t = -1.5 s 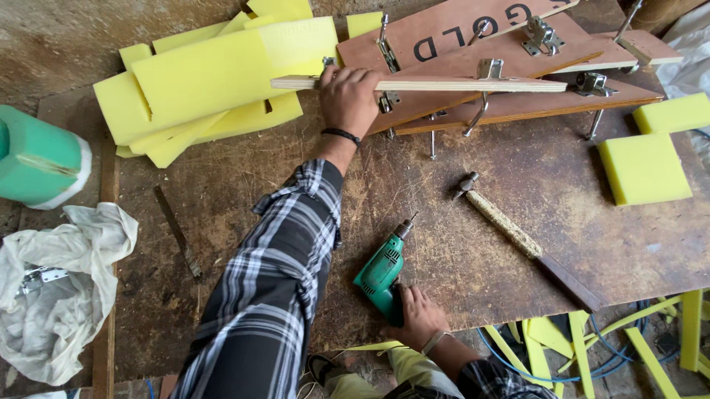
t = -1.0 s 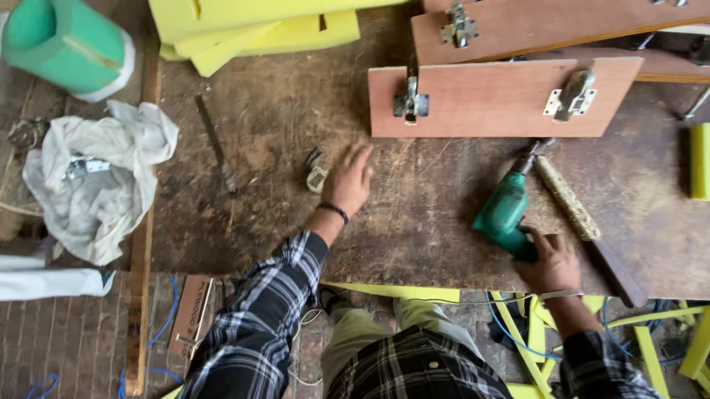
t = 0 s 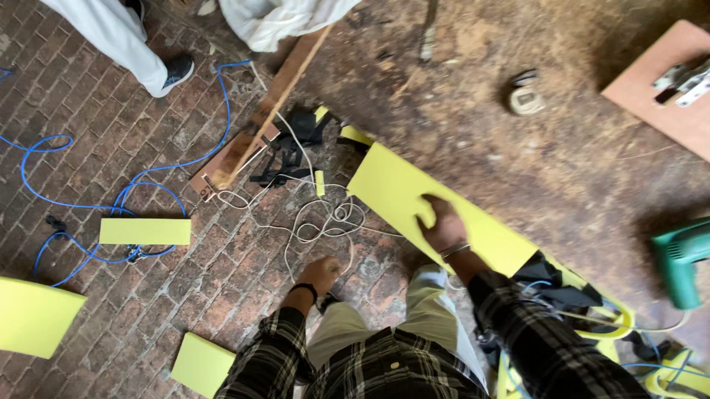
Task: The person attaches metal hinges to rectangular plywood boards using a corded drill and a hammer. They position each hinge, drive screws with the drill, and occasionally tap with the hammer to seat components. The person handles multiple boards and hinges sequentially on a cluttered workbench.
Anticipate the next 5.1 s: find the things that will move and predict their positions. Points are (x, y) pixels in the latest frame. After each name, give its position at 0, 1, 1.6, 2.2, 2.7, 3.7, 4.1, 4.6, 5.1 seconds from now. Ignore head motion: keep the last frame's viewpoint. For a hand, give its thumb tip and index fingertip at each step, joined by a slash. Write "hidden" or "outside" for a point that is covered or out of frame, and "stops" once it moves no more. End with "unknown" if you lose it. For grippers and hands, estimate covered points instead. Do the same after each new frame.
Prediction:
slotted board printed PLYWOOD: (233, 161) (233, 161) (233, 161) (234, 152) (187, 142) (318, 247) (441, 222) (473, 195) (470, 200)
left hand: (340, 270)/(340, 261) (195, 271)/(198, 269) (202, 190)/(192, 188) (198, 176)/(203, 187) (151, 215)/(159, 217) (281, 256)/(292, 252) (412, 229)/(414, 230) (453, 202)/(453, 204) (445, 210)/(440, 217)
right hand: (414, 217)/(419, 193) (236, 228)/(240, 227) (221, 170)/(232, 169) (230, 153)/(234, 158) (196, 143)/(190, 151) (333, 258)/(354, 264) (450, 233)/(476, 214) (488, 253)/(509, 227) (503, 256)/(509, 235)

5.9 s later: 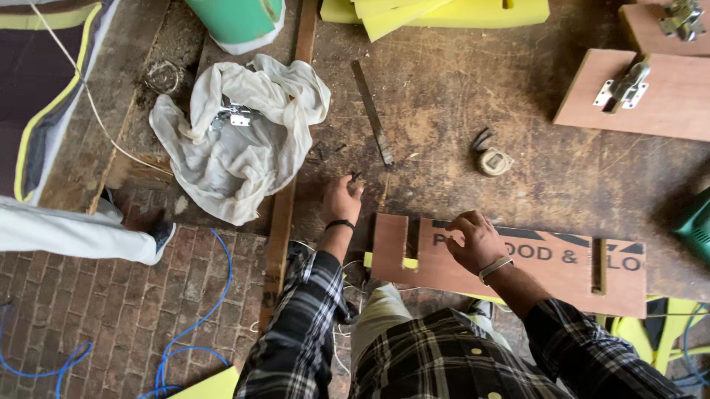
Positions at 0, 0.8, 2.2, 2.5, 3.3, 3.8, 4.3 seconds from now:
metal hinge with rod: hidden hidden hidden hidden hidden (243, 140) (329, 146)
left hand: (362, 187)/(350, 178) (425, 181)/(429, 161) (369, 152)/(366, 142) (375, 164)/(377, 166) (246, 126)/(228, 101) (237, 144)/(232, 121) (257, 132)/(261, 124)
right hand: (447, 240)/(449, 228) (442, 249)/(445, 243) (430, 242)/(435, 236) (432, 239)/(435, 233) (378, 217)/(381, 212) (307, 180)/(314, 165) (319, 173)/(321, 185)

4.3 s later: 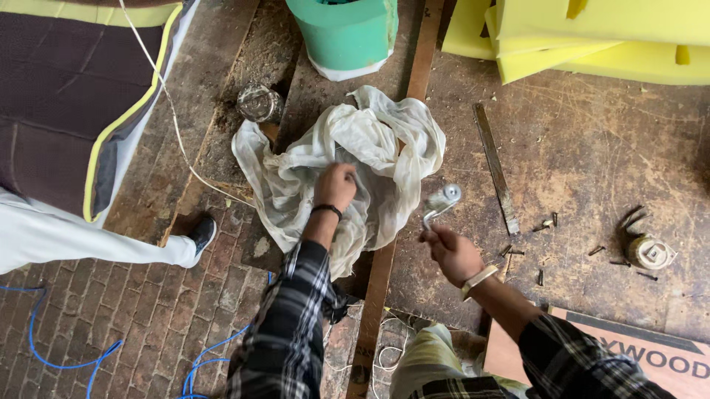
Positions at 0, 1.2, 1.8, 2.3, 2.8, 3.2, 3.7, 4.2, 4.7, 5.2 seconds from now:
slotted board printed PLYWOOD: (632, 360) (632, 360) (632, 360) (632, 360) (632, 360) (586, 331) (570, 332) (562, 327) (604, 350) (604, 350)
metal hinge with rod: (442, 203) (573, 283) (646, 317) outside outside outside outside outside outside outside
metal hinge with rod: hidden hidden (543, 168) (579, 176) (607, 198) stops
small tape measure: (650, 253) (650, 253) (650, 253) (650, 253) (650, 253) (650, 253) (650, 253) (650, 253) (657, 252) outside
white cloth bag: (338, 175) (340, 189) (317, 168) stops
left hand: (352, 172)/(355, 162) (325, 172)/(314, 169) (541, 164)/(508, 161) (582, 187)/(575, 186) outside outside outside outside (625, 267)/(646, 238) outside
right hand: (428, 234)/(424, 244) (577, 296)/(559, 300) (641, 339)/(621, 335) outside outside outside outside outside outside outside

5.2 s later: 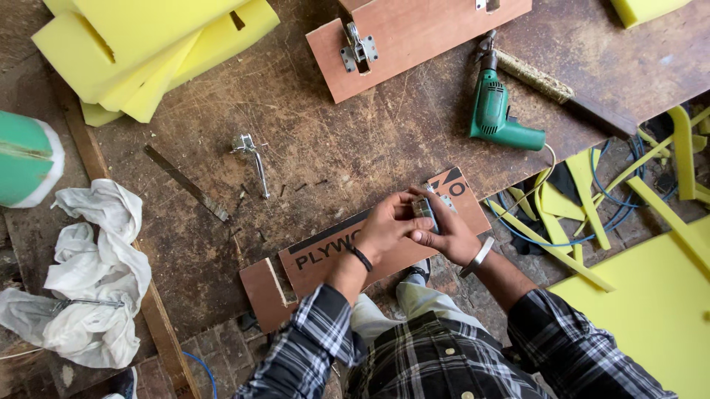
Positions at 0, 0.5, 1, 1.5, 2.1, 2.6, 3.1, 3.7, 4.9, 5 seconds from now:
small tape measure: (423, 212) (439, 231) (437, 242) (467, 270) (488, 279) (489, 272) (489, 273) (489, 272) (471, 288) (467, 285)
left hand: (426, 219)/(419, 201) (422, 227)/(418, 226) (413, 236)/(410, 236) (408, 229)/(406, 224) (432, 217)/(421, 186) stops
right hand: (413, 237)/(413, 190) (424, 247)/(421, 220) (425, 249)/(421, 231) (439, 257)/(440, 252) (471, 252)/(464, 261) (472, 250)/(466, 258) (473, 250)/(466, 258) (473, 249)/(466, 258) (454, 266)/(447, 275) (451, 262)/(444, 273)

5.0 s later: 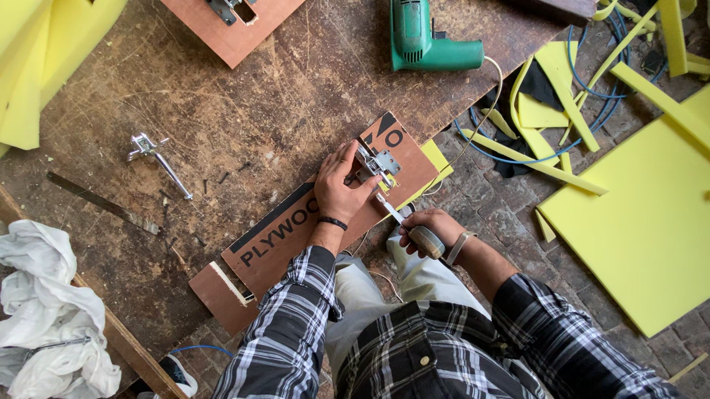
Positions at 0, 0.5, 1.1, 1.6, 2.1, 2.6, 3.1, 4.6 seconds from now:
green corded drill: (415, 37) (415, 37) (415, 37) (415, 37) (415, 37) (415, 25) (464, 115) (483, 161)
metal hinge with rod: (378, 164) (378, 164) (377, 167) (377, 167) (380, 162) (383, 167) (383, 167) (394, 158)
small tape measure: (426, 242) (421, 241) (432, 257) (294, 208) (221, 127) (215, 141) stops
small dark screw: hidden hidden hidden hidden hidden (251, 166) (337, 155) (402, 170)
left hand: (379, 177)/(354, 140) (377, 177)/(354, 139) (356, 184)/(337, 153) (304, 203)/(304, 192) (247, 149)/(227, 126) (253, 168)/(249, 163) (337, 160)/(335, 156) (387, 171)/(407, 170)
right hand: (408, 219)/(403, 232) (405, 218)/(399, 230) (408, 219)/(394, 227) (306, 201)/(311, 174) (380, 177)/(389, 166) (426, 84)/(450, 29) (504, 153)/(498, 142) (529, 187)/(537, 175)

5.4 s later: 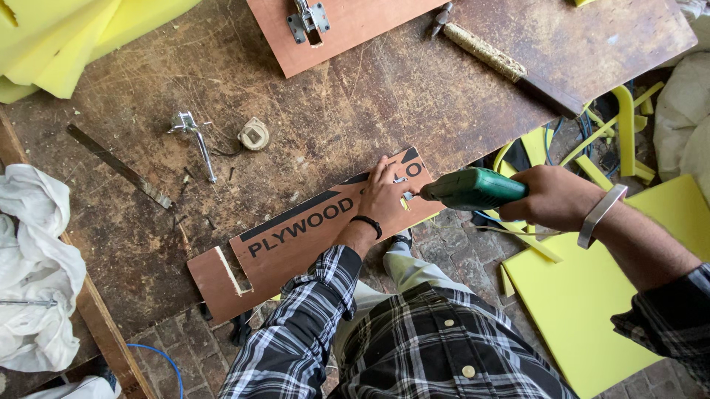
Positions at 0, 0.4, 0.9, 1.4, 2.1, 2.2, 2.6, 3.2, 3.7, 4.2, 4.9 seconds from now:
green corded drill: (475, 190) (471, 190) (470, 192) (469, 190) (462, 200) (459, 199) (454, 204) (448, 199) (455, 198) (438, 220) (462, 232)
small dark screw: hidden hidden hidden hidden hidden hidden hidden hidden hidden (293, 183) (393, 212)
left hand: (413, 203)/(411, 197) (411, 204)/(414, 198) (414, 208)/(417, 196) (411, 209)/(413, 198) (401, 198)/(396, 164) (401, 199)/(395, 164) (403, 200)/(396, 165) (403, 201)/(397, 169) (336, 166)/(331, 156) (290, 178)/(291, 177) (386, 211)/(390, 210)
right hand: (501, 215)/(514, 206) (499, 215)/(511, 206) (498, 216)/(511, 209) (498, 216)/(511, 208) (496, 229)/(509, 222) (501, 228)/(509, 219) (501, 230)/(497, 213) (491, 222)/(493, 214) (491, 234)/(502, 225) (470, 262)/(465, 249) (494, 267)/(501, 262)

